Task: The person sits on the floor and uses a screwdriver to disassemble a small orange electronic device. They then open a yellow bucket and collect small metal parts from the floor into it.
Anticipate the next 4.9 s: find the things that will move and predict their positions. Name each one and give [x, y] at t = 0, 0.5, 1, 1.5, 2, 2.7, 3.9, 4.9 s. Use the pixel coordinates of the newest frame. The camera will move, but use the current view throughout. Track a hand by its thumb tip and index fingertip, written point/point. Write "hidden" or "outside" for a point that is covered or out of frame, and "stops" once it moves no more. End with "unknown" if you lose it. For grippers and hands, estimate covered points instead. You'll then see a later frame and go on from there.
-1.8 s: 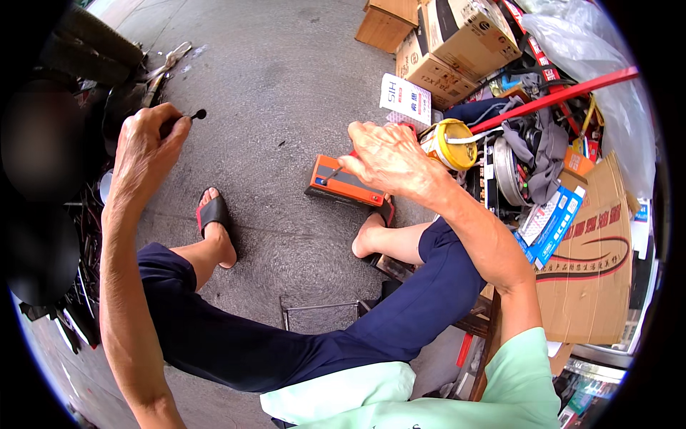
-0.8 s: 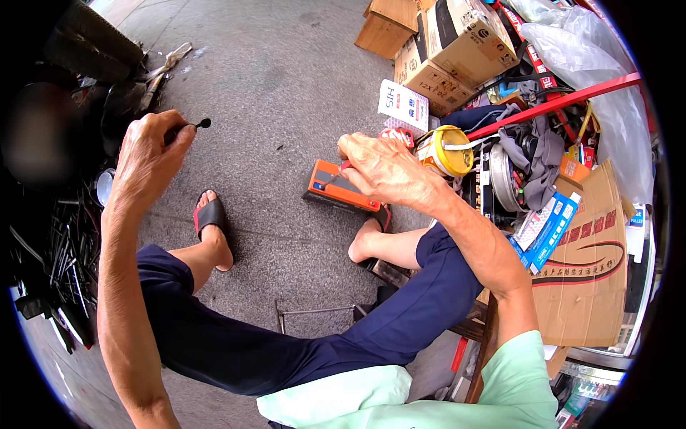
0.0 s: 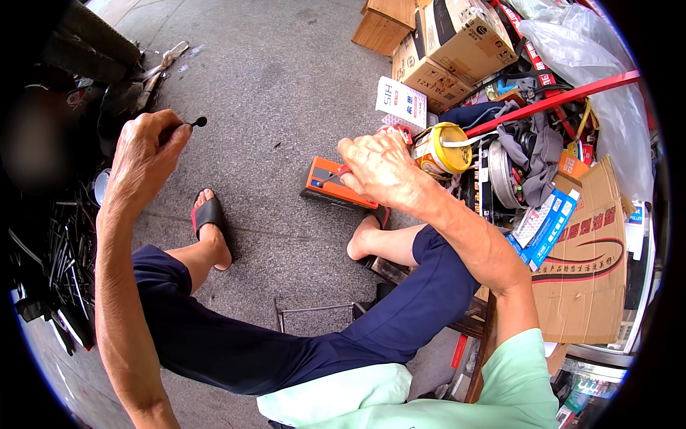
red-handled screwdriver: [340, 172] [331, 175] [332, 177] [330, 183] [327, 182] [409, 204] [413, 212] [380, 194]
red wire with black cap: [196, 122] [193, 125] [196, 126] [196, 130] [204, 128] [183, 135] [176, 141] [186, 144]
left hand: [183, 130]/[176, 133] [180, 131]/[173, 133] [184, 134]/[176, 135] [184, 137]/[176, 140] [191, 135]/[183, 139] [171, 143]/[162, 148] [167, 150]/[159, 154] [176, 149]/[166, 153]
right hand: [340, 173]/[356, 162] [342, 175]/[347, 168] [340, 174]/[354, 169] [351, 185]/[349, 180] [345, 189]/[341, 180] [417, 211]/[421, 202] [424, 218]/[426, 219] [394, 207]/[398, 201]

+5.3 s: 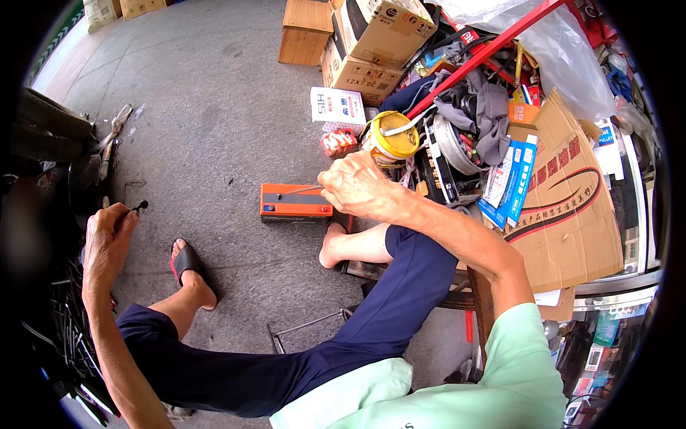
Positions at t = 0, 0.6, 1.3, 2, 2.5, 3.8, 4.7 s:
red-handled screwdriver: [313, 189] [297, 199] [295, 201] [277, 198] hidden [280, 201] [275, 209]
red wire with black cap: [138, 206] [144, 202] [144, 205] [147, 204] [154, 210] [130, 245] [122, 255]
left hand: [132, 215]/[124, 225] [137, 213]/[130, 218] [138, 214]/[131, 221] [140, 214]/[134, 219] [153, 218]/[146, 222] [177, 206]/[167, 216] [158, 208]/[151, 216]
right hand: [326, 192]/[335, 186] [308, 202]/[316, 195] [310, 201]/[318, 199] [292, 195]/[293, 188] [279, 210]/[280, 201] [296, 201]/[300, 197] [281, 196]/[285, 194]

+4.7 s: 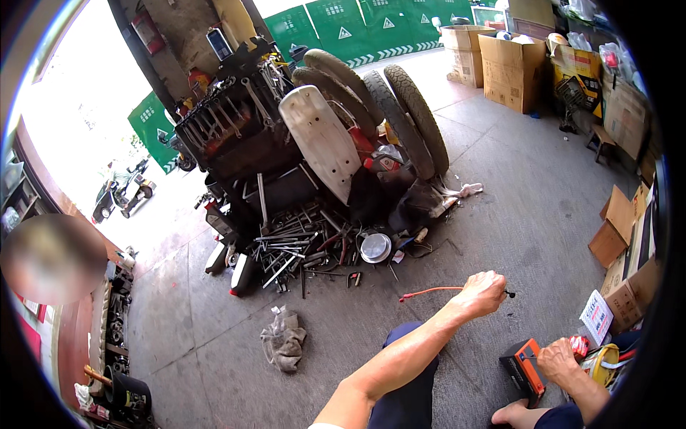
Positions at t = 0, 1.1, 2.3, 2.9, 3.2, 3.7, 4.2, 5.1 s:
orange and black battery: [524, 367] [524, 367] [520, 363] [516, 355] [524, 369] [538, 419] outside outside
red-handled screwdriver: [533, 357] [554, 306] [505, 289] [501, 277] [502, 275] [509, 283] [526, 317] [540, 351]
red wire with black cap: [450, 289] [506, 319] [505, 266] [510, 259] [510, 260] hidden hidden hidden
left hand: [502, 295]/[492, 293] [546, 283]/[535, 289] [515, 273]/[503, 281] [516, 267]/[502, 271] [515, 268]/[502, 273] [520, 278]/[506, 282] [525, 306]/[508, 302] [528, 344]/[524, 334]
right hand: [543, 353]/[545, 354] [536, 310]/[527, 315] [514, 368]/[537, 346] [514, 369]/[531, 348] [517, 384]/[539, 365] [527, 428]/[545, 426] outside outside

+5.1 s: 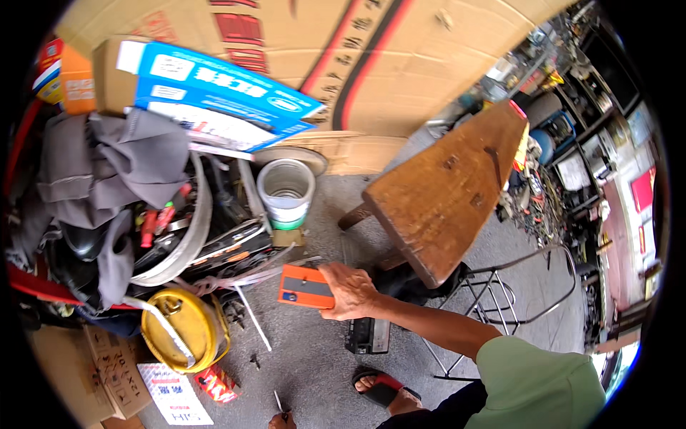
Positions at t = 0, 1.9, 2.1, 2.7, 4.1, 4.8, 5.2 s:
orange and black battery: [313, 287] [322, 279] [321, 278] [330, 288] [334, 290] [345, 296] [338, 307]
red-handled screwdriver: [280, 405] [292, 413] stops
red wire with black cap: hidden [245, 374] [254, 421] [278, 417] outside hidden hidden
bundle of white plastic straps: [241, 284] [296, 317] [307, 378] [257, 411] outside hidden hidden
black leather piece: hidden hidden [232, 292] [232, 292] [287, 374] [293, 394] [293, 394]
left hand: [289, 412]/[286, 418] [284, 340]/[278, 338] [297, 396]/[288, 394] [284, 410]/[276, 395] outside [346, 342]/[300, 322] [364, 331]/[322, 311]
right hand: [324, 308]/[324, 270] [322, 306]/[347, 268] [322, 301]/[345, 267] [313, 319]/[313, 313] [316, 370]/[317, 360] [286, 277]/[291, 265] [300, 272]/[308, 262]

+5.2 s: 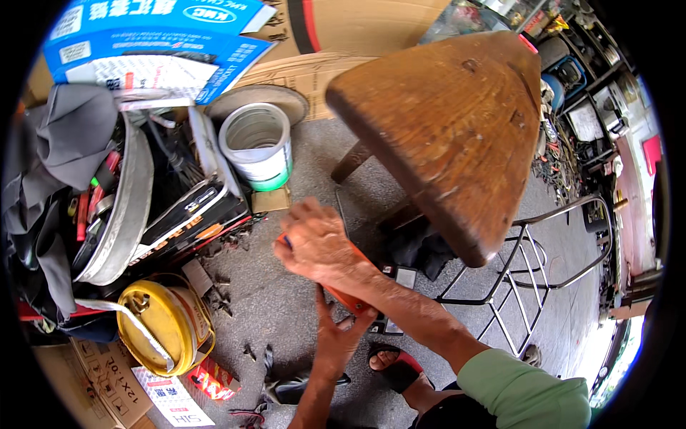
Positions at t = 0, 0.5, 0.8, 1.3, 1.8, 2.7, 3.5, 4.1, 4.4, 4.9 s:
orange and black battery: [338, 281] [353, 246] [355, 223] [335, 207] stops
yellow lidded bucket: [164, 326] [164, 326] [164, 326] [164, 326] [162, 328] [287, 390] [287, 390] [286, 388] [287, 386] [291, 382]
white SIH carton: [171, 399] [171, 399] [171, 399] [171, 399] [171, 399] [168, 399] outside stops
small gray-white plastic device: hidden hidden hidden hidden hidden [144, 339] [144, 339] [181, 377] [186, 409] [190, 419]
small bent metal parts: [137, 301] [137, 301] [137, 301] [137, 301] [137, 301] [137, 301] hidden hidden [268, 376] hidden
left hand: [370, 312]/[320, 288] [370, 300]/[334, 269] [374, 271]/[334, 245] [248, 335]/[240, 324] [144, 347]/[146, 342] [181, 366]/[165, 362] [166, 351]/[147, 354] [196, 374]/[170, 369] [194, 407]/[172, 408] [243, 392]/[225, 385]
right hand: [282, 244]/[292, 229] [344, 301]/[345, 269] [347, 271]/[345, 246] [306, 248]/[314, 229] [169, 312]/[188, 299] [287, 382]/[270, 344] [272, 377]/[248, 362] [273, 376]/[252, 363] [287, 374]/[268, 367] [288, 373]/[286, 365]

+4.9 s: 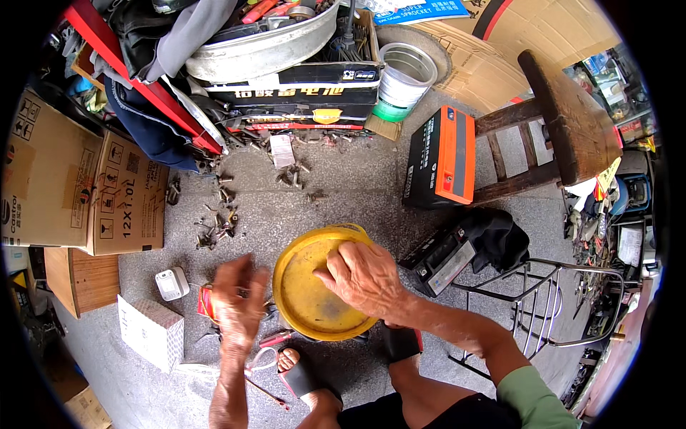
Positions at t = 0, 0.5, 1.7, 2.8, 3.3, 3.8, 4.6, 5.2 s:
yellow lidded bucket: [326, 283] [331, 283] [334, 304] [349, 326] [352, 326] [354, 326] [345, 336] [348, 342]
left hand: [262, 275]/[245, 261] [281, 270]/[275, 260] [289, 282]/[301, 273] [336, 314]/[326, 297] [335, 322]/[327, 297] [328, 321]/[320, 300] [296, 361]/[284, 347] [335, 292]/[324, 299]
right hand: [326, 274]/[335, 260] [329, 289]/[333, 287] [315, 272]/[317, 254] [352, 312]/[349, 289] [355, 307]/[361, 284] [379, 308]/[388, 289] [367, 316]/[365, 296] [349, 327]/[359, 303]

